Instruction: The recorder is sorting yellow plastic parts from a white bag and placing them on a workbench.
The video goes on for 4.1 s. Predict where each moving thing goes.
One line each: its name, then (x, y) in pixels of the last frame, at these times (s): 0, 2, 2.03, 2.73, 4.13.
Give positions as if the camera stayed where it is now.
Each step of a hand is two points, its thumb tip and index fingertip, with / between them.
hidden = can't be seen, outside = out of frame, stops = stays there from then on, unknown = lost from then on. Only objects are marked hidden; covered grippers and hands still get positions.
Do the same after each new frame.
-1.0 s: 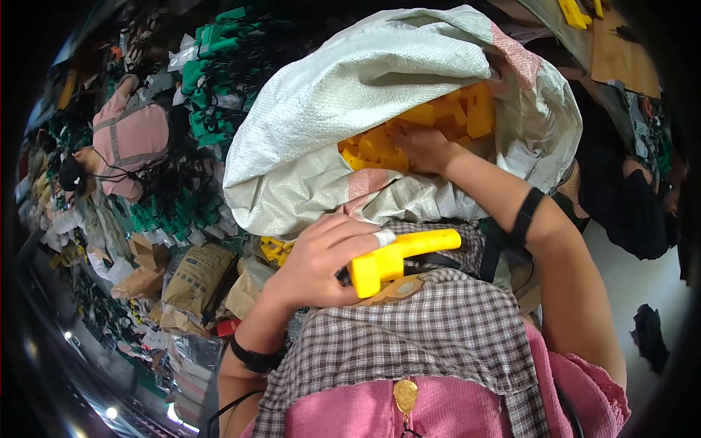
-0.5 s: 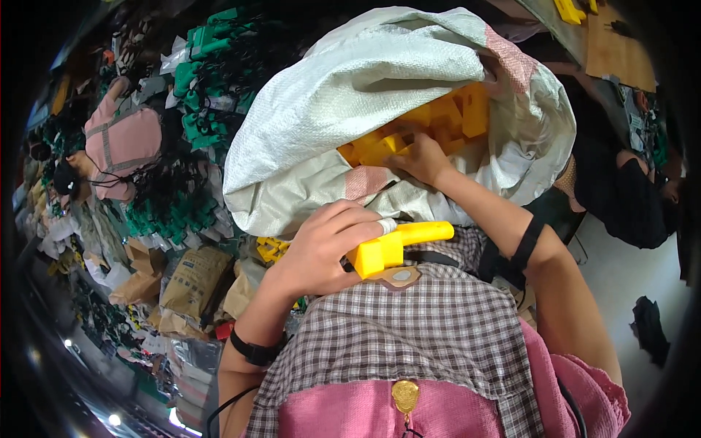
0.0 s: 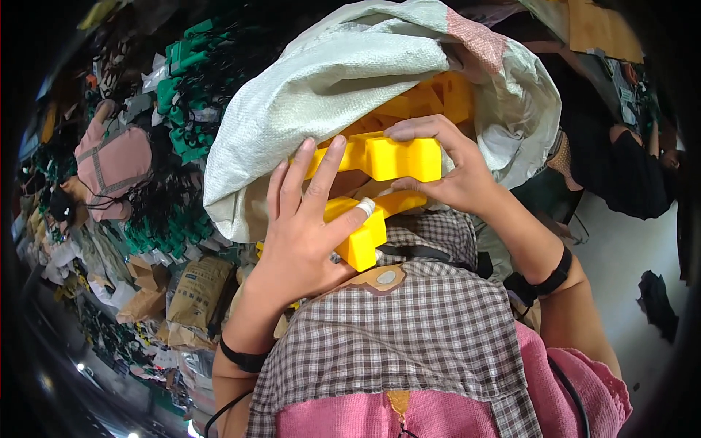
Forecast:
yellow plastic handle part: (364, 228) (339, 271) (344, 270) (392, 244) outside
yellow plastic handle part: (383, 158) (381, 237) (383, 238) (412, 170) hidden
yellow plastic handle part: hidden (389, 144) (395, 147) (472, 114) hidden
left hand: (369, 251)/(362, 211) (341, 262)/(344, 261) (343, 263)/(345, 263) (370, 260)/(376, 240) outside
right hand: (399, 184)/(398, 138) (410, 138)/(429, 154) (414, 135)/(429, 162) (474, 169)/(459, 165) unknown

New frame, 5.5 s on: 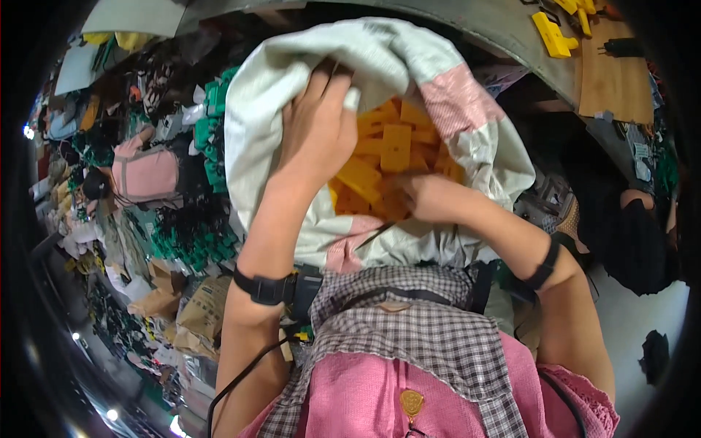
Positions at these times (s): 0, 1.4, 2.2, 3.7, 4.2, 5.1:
white woven sack: (378, 142) (368, 198) stops
yellow plastic handle part: hidden (342, 246) (325, 269) (288, 256) (301, 242) (311, 248)
yellow plastic handle part: hidden hidden hidden hidden (348, 255) (362, 284)
left hand: (340, 118)/(345, 85) (331, 279)/(325, 248) (332, 275)/(319, 249) (297, 264)/(279, 241) (312, 250)/(290, 228) (314, 260)/(303, 234)
right hand: (411, 209)/(405, 203) (354, 262)/(336, 229) (361, 267)/(346, 243) (355, 238)/(344, 224) (377, 218)/(372, 224) (380, 236)/(361, 251)

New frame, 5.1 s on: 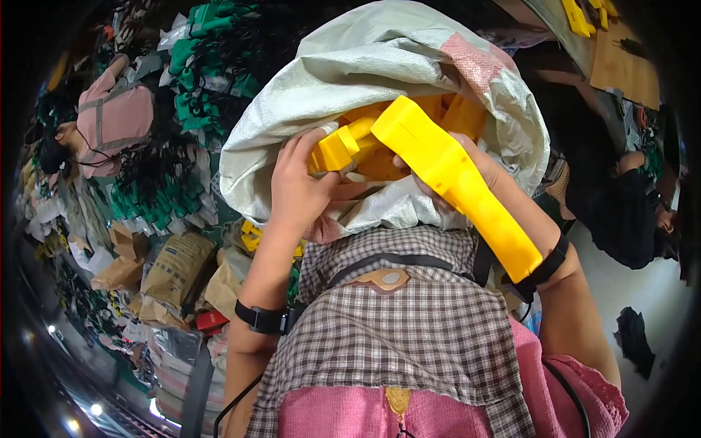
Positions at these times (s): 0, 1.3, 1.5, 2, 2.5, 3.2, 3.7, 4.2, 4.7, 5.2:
white woven sack: (383, 115) (383, 115) (383, 115) (383, 115) (383, 115) (383, 115) (394, 129) (407, 135) stops
yellow plastic handle part: (342, 146) (345, 138) (352, 136) (351, 125) (351, 125) (351, 125) hidden hidden hidden hidden
yellow plastic handle part: (449, 175) (316, 111) (327, 117) (335, 132) stops
yellow plastic handle part: hidden (402, 171) (404, 152) (401, 151) (394, 155) (395, 181) (310, 154) (396, 226) (393, 242) (400, 244)
yellow plastic handle part: hidden hidden hidden hidden hidden hidden (444, 165) (441, 158) (443, 186) (422, 184)
left hand: (334, 170)/(323, 134) (344, 156)/(324, 122) (357, 166)/(338, 118) (380, 171)/(385, 137) (374, 182)/(373, 141) (369, 207)/(363, 165) (307, 178)/(264, 126) (396, 233)/(396, 192) (373, 259)/(396, 228) (386, 257)/(410, 237)
right hand: (439, 133)/(407, 154) (416, 153)/(401, 167) (414, 132)/(399, 146) (421, 147)/(408, 171) (434, 176)/(427, 161) (436, 183)/(418, 155) (443, 211)/(445, 209) (444, 184)/(442, 161) (461, 158)/(443, 177) (435, 154)/(415, 174)

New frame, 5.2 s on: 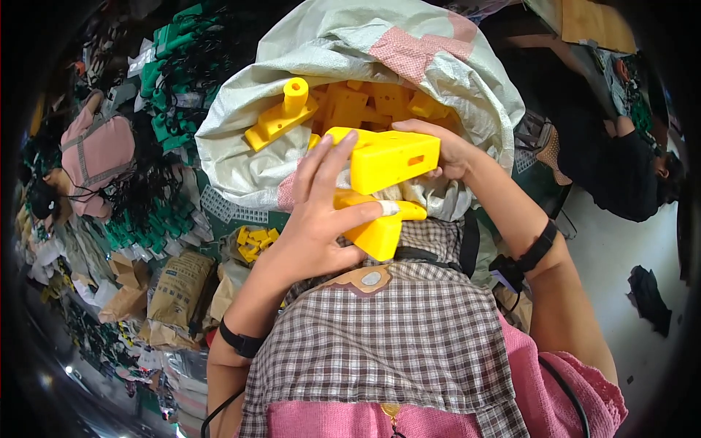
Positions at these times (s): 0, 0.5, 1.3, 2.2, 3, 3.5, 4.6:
yellow plastic handle part: (375, 223) (392, 239) (254, 300) (335, 191) (359, 213) (363, 220) (344, 203)
yellow plastic handle part: (391, 158) (427, 176) hidden hidden hidden hidden hidden
yellow plastic handle part: hidden hidden hidden (414, 133) (389, 159) (387, 166) (402, 144)
left hand: (364, 241)/(383, 215) (364, 253)/(389, 218) (250, 310)/(240, 291) (328, 216)/(331, 162) (346, 224)/(373, 195) (350, 229)/(376, 198) (337, 213)/(346, 183)
right hand: (402, 126)/(386, 151) (386, 154)/(373, 192) (436, 158)/(434, 160) (426, 150)/(418, 121) (389, 125)/(408, 182) (381, 129)/(399, 178) (435, 123)/(452, 170)

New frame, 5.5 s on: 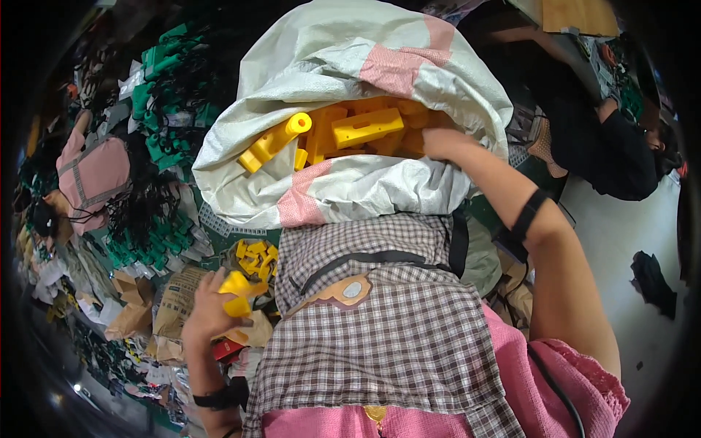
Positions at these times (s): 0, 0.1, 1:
yellow plastic handle part: (239, 293) (250, 289) (351, 238)
left hand: (246, 325)/(238, 297) (250, 318)/(243, 292) (340, 245)/(351, 219)
right hand: (421, 147)/(431, 142) (421, 156)/(429, 149) (366, 168)/(394, 208)

